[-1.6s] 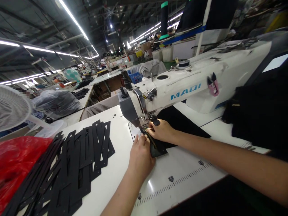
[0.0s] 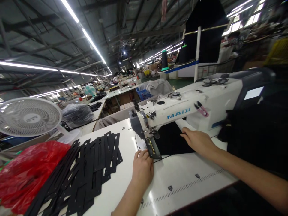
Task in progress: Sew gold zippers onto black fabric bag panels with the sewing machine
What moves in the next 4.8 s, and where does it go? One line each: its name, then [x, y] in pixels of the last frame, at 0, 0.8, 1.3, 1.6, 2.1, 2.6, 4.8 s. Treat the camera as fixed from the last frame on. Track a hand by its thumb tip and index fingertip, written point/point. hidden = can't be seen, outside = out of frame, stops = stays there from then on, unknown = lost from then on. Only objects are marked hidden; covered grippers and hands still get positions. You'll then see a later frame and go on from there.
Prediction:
black fabric panel with gold zipper: [168, 138] [172, 137] [169, 133] [169, 132] [170, 132] [169, 132] [174, 147]
left hand: [151, 160]/[157, 159] [150, 157]/[154, 153] [148, 149]/[152, 147] [148, 148]/[151, 147] [149, 147]/[150, 146] [148, 148]/[150, 147] [175, 174]/[178, 169]
right hand: [183, 135]/[185, 136] [161, 156]/[155, 153] [156, 145]/[150, 147] [156, 144]/[150, 147] [156, 143]/[150, 147] [154, 143]/[150, 147] unknown

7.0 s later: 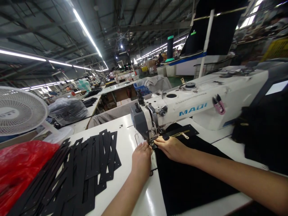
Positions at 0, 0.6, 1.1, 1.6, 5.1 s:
black fabric panel with gold zipper: [193, 168] [192, 168] [202, 178] outside hidden
left hand: [150, 149]/[153, 151] [150, 150]/[154, 150] [150, 159]/[150, 152] outside unknown
right hand: [159, 145]/[155, 147] [159, 146]/[154, 146] [166, 168]/[160, 150] outside outside/[285, 210]

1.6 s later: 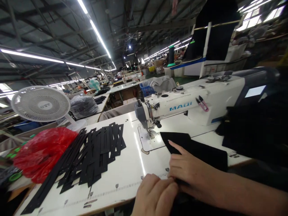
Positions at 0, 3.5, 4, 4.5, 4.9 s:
black fabric panel with gold zipper: hidden [218, 144] [214, 167] [199, 159] [199, 159]
right hand: [173, 180]/[169, 181] [224, 156]/[216, 160] unknown

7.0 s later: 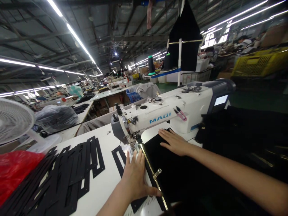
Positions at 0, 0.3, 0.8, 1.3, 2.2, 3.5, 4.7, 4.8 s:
black fabric panel with gold zipper: [176, 167] [178, 168] [181, 170] [177, 167] [177, 171] [170, 163] [167, 166] [166, 163]
black slotted zipper trim strip: [127, 174] [127, 174] [127, 174] [127, 180] [133, 202] [149, 173] [146, 176] [145, 173]
left hand: [164, 199]/[145, 152] [164, 197]/[145, 153] [162, 197]/[145, 155] [144, 214]/[135, 173] [114, 193]/[125, 175] [139, 166]/[143, 161] [135, 171]/[142, 160] [135, 169]/[142, 159]
right hand: [159, 145]/[158, 133] [172, 171]/[167, 150] [158, 180]/[161, 182] [146, 170]/[145, 151] [149, 166]/[144, 154] [147, 166]/[138, 155] [149, 172]/[138, 160] [147, 171]/[137, 159]

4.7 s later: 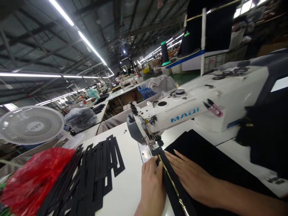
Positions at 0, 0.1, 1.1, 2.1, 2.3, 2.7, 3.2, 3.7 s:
black fabric panel with gold zipper: [198, 173] [196, 169] [190, 164] [195, 172] [195, 171] [190, 163] [195, 166] [192, 161]
black slotted zipper trim strip: [172, 183] [170, 179] [165, 173] [168, 180] [169, 178] [165, 171] [162, 169] [161, 163]
left hand: [157, 174]/[164, 162] [157, 172]/[163, 162] [154, 163]/[158, 155] [153, 164]/[159, 156] [153, 163]/[159, 155] [151, 161]/[158, 156] [155, 176]/[162, 165] [158, 175]/[164, 169]
right hand: [174, 177]/[159, 163] [171, 176]/[158, 161] [166, 169]/[153, 156] [165, 169]/[154, 155] [166, 167]/[155, 154] [163, 161]/[152, 152] [182, 215]/[167, 205] [179, 201]/[169, 199]

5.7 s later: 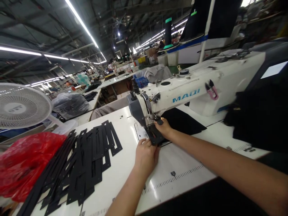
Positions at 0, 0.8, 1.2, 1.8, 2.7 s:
black fabric panel with gold zipper: [176, 124] [175, 123] [173, 120] stops
left hand: [157, 147]/[160, 147] [151, 141]/[156, 139] [148, 139]/[153, 136] [149, 137]/[153, 137] [146, 133]/[149, 135]

